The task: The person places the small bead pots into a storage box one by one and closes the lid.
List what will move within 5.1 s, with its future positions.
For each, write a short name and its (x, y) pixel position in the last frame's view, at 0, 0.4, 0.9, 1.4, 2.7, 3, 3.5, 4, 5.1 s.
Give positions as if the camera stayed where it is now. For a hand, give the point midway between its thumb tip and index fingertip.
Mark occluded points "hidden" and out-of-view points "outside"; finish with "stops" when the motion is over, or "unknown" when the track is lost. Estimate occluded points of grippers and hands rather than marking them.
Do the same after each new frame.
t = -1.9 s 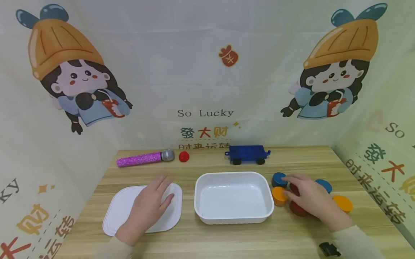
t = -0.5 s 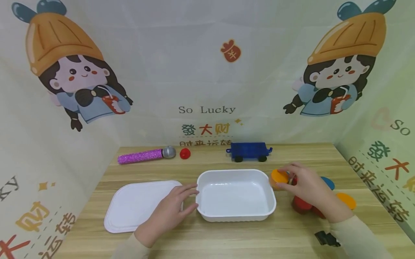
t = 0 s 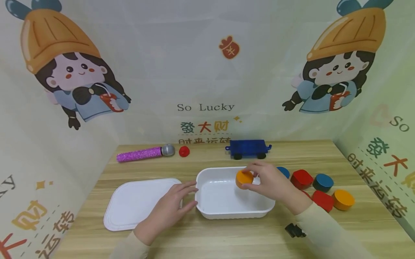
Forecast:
round orange bead pot: (244, 179) (219, 185) (209, 184) stops
round red bead pot: (300, 201) (300, 201) (300, 201) (300, 201) (300, 201) (300, 201) (300, 201) (301, 200) (294, 192)
right hand: (235, 177) (211, 181) (202, 182) (201, 184) (248, 178) (266, 176) (286, 189) (288, 197) (283, 189)

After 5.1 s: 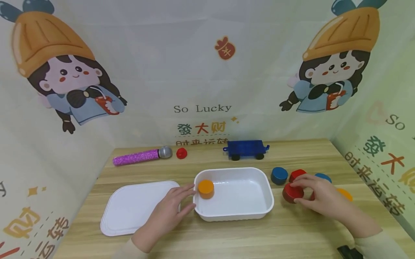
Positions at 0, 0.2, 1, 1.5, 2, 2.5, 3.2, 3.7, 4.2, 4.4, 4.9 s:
round red bead pot: (292, 192) (287, 185) (233, 195) (213, 204) (209, 206) stops
right hand: (281, 189) (275, 182) (226, 193) (208, 200) (204, 202) (213, 199) (255, 191) (288, 189) (305, 196) stops

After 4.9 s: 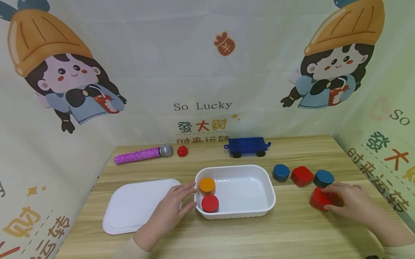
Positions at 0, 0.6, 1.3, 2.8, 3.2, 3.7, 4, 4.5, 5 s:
square red bead pot: (322, 199) (302, 190) (253, 176) (225, 185) stops
right hand: (309, 196) (290, 187) (247, 176) (219, 182) (230, 176) (256, 162) (267, 165) (270, 170) (271, 171)

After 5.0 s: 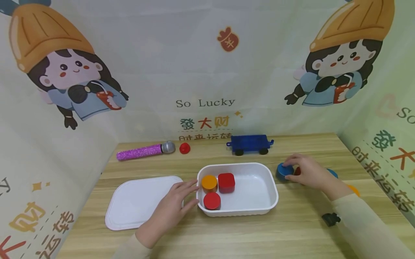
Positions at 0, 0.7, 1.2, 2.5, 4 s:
round blue bead pot: (285, 171) (276, 171) (244, 191) (231, 201) (231, 201)
right hand: (274, 169) (267, 172) (237, 188) (230, 194) (291, 170)

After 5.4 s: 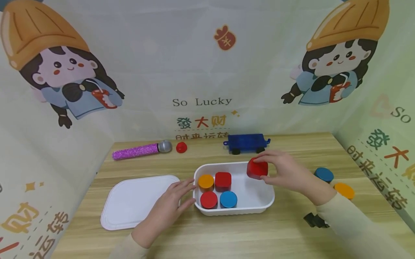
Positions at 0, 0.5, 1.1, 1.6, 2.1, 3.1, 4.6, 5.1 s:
square red bead pot: (257, 169) (243, 181) stops
round blue bead pot: (324, 176) (324, 176) (324, 176) (324, 176) (324, 176) (318, 176) (249, 191) (247, 198)
right hand: (249, 168) (235, 178) (232, 178) (254, 171) (293, 166) (303, 172) (240, 188) (238, 194)

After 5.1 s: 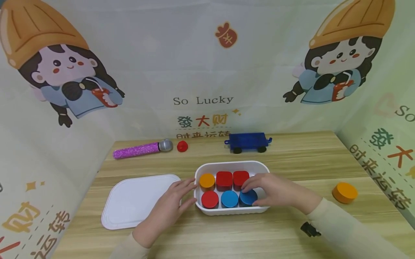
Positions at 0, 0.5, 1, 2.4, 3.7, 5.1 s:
round orange bead pot: (344, 193) (344, 193) (344, 193) (345, 193) (286, 177) (260, 186)
right hand: (240, 194) (240, 194) (244, 192) (329, 186) (275, 174) (248, 183)

